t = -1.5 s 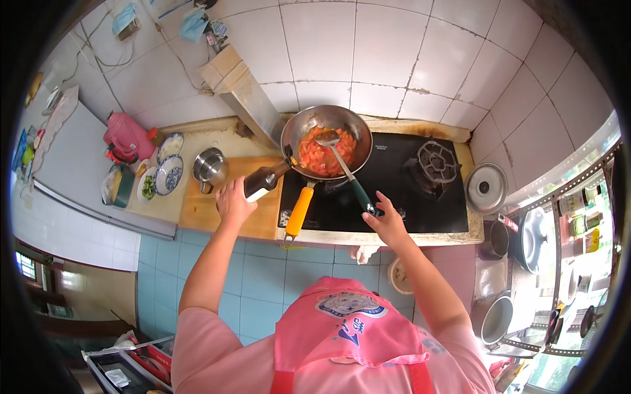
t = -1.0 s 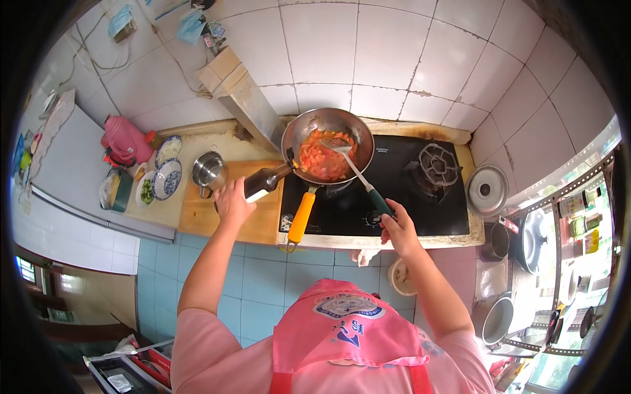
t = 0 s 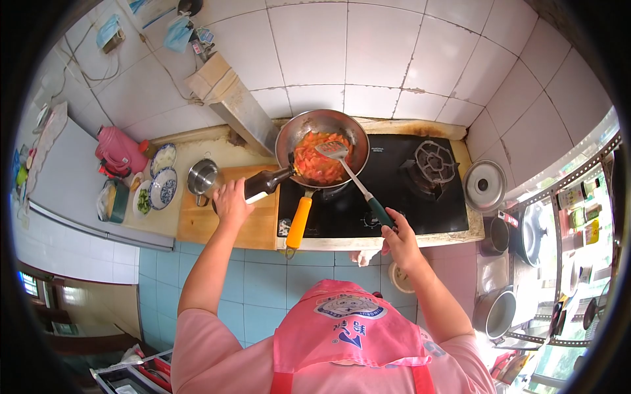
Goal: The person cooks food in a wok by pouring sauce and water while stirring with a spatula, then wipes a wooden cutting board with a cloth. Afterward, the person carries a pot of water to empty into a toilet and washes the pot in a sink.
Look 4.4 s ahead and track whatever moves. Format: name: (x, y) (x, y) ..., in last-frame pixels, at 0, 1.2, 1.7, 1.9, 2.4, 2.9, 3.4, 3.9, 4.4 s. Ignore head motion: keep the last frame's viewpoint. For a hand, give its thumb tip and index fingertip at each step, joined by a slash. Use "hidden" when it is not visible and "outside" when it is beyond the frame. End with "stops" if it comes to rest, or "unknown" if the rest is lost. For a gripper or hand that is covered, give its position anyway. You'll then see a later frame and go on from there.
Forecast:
dark sauce bottle with white label: (261, 184) (255, 176) (254, 171) (254, 169) (254, 167) (255, 165) (258, 164) (265, 165) (362, 213)
slotted metal spatula with dark green handle: (356, 181) (356, 179) (356, 180) (356, 179) (356, 179) (356, 177) (355, 176) (341, 176) (347, 183)
left hand: (246, 199)/(243, 179) (239, 192)/(236, 172) (239, 187)/(236, 168) (239, 185)/(236, 165) (239, 183)/(236, 164) (240, 182)/(237, 163) (245, 183)/(239, 163) (266, 187)/(250, 168) (364, 254)/(357, 214)

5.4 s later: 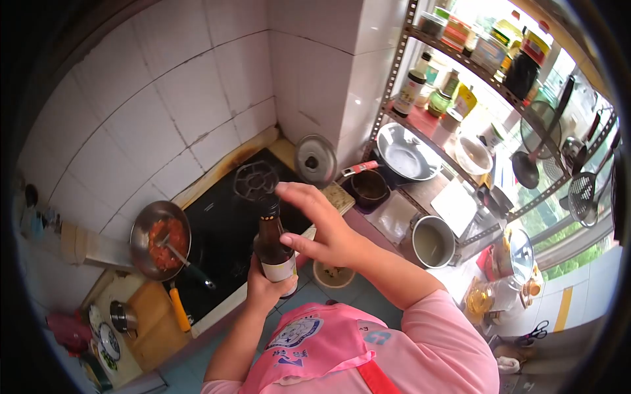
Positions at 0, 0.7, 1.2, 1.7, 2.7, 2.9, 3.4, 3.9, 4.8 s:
dark sauce bottle with white label: (275, 251) (417, 133) (432, 102) (427, 105) stops
slotted metal spatula with dark green handle: (181, 259) (181, 259) (181, 259) (181, 259) (181, 259) (181, 259) (172, 262) (168, 229) (159, 254)
steel wok with orange handle: (161, 240) (161, 240) (161, 240) (161, 240) (161, 240) (161, 240) (155, 248) stops
left hand: (296, 277)/(275, 242) (422, 160)/(391, 117) (422, 161)/(408, 141) (420, 176)/(411, 153) (210, 272)/(192, 258) (167, 305)/(156, 298) (167, 310)/(173, 312) (166, 313)/(170, 314) (163, 313)/(168, 314)
right hand: (287, 238)/(281, 191) (429, 128)/(432, 112) (436, 82)/(438, 78) (435, 76)/(440, 75) (275, 258)/(271, 246) (215, 289)/(216, 269) (186, 286)/(180, 270) (169, 242)/(171, 233) (157, 254)/(148, 246)

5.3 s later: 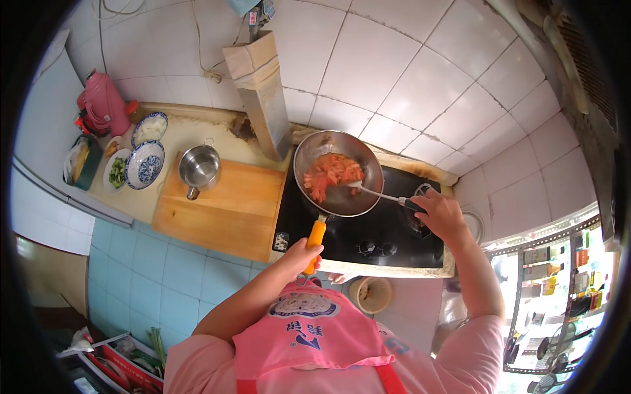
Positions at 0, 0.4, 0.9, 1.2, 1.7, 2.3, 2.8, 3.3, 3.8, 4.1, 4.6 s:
slotted metal spatula with dark green handle: (385, 196) (398, 175) (366, 189) (376, 201) (381, 198) (385, 193) (372, 196) (386, 213) (384, 173) (375, 196) (399, 189)
right hand: (420, 216)/(417, 203) (426, 196)/(427, 185) (393, 205)/(391, 204) (413, 221)/(412, 206) (416, 221)/(415, 205) (415, 208)/(414, 213) (404, 216)/(404, 203) (426, 232)/(423, 217) (412, 195)/(415, 184) (420, 209)/(410, 200) (444, 195)/(434, 194)

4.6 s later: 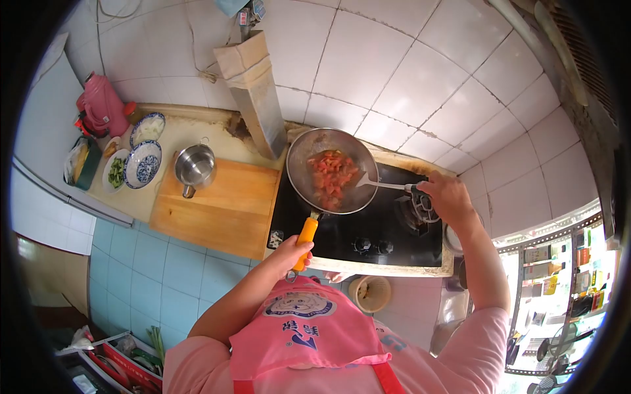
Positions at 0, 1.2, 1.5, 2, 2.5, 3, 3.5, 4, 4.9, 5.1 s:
slotted metal spatula with dark green handle: (391, 185) (364, 189) (386, 206) (374, 198) (365, 198) (373, 208) (358, 211) (341, 206) (372, 199) (371, 199)
left hand: (312, 243)/(311, 244) (312, 245)/(310, 246) (313, 245)/(310, 245) (315, 246)/(312, 246) (309, 243)/(308, 243) (304, 259)/(304, 254) stops
right hand: (437, 191)/(426, 191) (414, 193)/(403, 186) (432, 213)/(421, 204) (411, 221)/(406, 208) (403, 233)/(400, 218) (404, 243)/(404, 227) (389, 255)/(393, 238) (369, 244)/(373, 229) (392, 235)/(397, 222) (392, 236)/(398, 223)

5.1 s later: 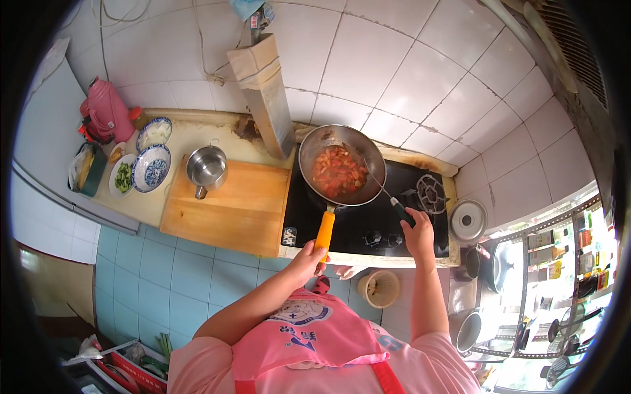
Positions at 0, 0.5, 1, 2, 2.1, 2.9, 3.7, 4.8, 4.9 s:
slotted metal spatula with dark green handle: (384, 189) (373, 178) (371, 195) (372, 193) (370, 192) (384, 197) (372, 200) (379, 199) (379, 200)
right hand: (405, 222)/(409, 210) (399, 208)/(400, 195) (406, 230)/(403, 218) (400, 229)/(401, 214) (396, 227)/(397, 212) (411, 232)/(414, 219) (401, 235)/(402, 222) (404, 242)/(410, 229) (403, 242)/(409, 230)

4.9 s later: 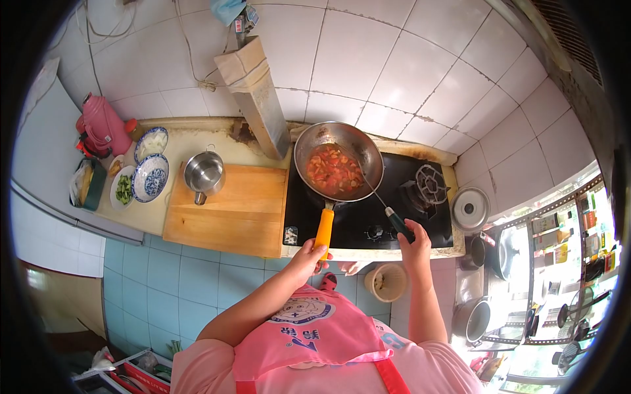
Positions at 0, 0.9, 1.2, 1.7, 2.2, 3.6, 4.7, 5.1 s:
slotted metal spatula with dark green handle: (376, 193) (368, 202) (368, 201) (380, 191) (401, 163) (385, 182) (392, 173) (366, 170)
left hand: (325, 246)/(326, 244) (326, 247)/(326, 243) (319, 232)/(322, 234) (331, 230)/(329, 230) stops
right hand: (402, 235)/(408, 222) (384, 249)/(389, 233) (383, 249)/(388, 233) (391, 240)/(401, 224) (433, 179)/(430, 166) (429, 184)/(418, 182) (428, 184)/(425, 182) (401, 191)/(398, 182)

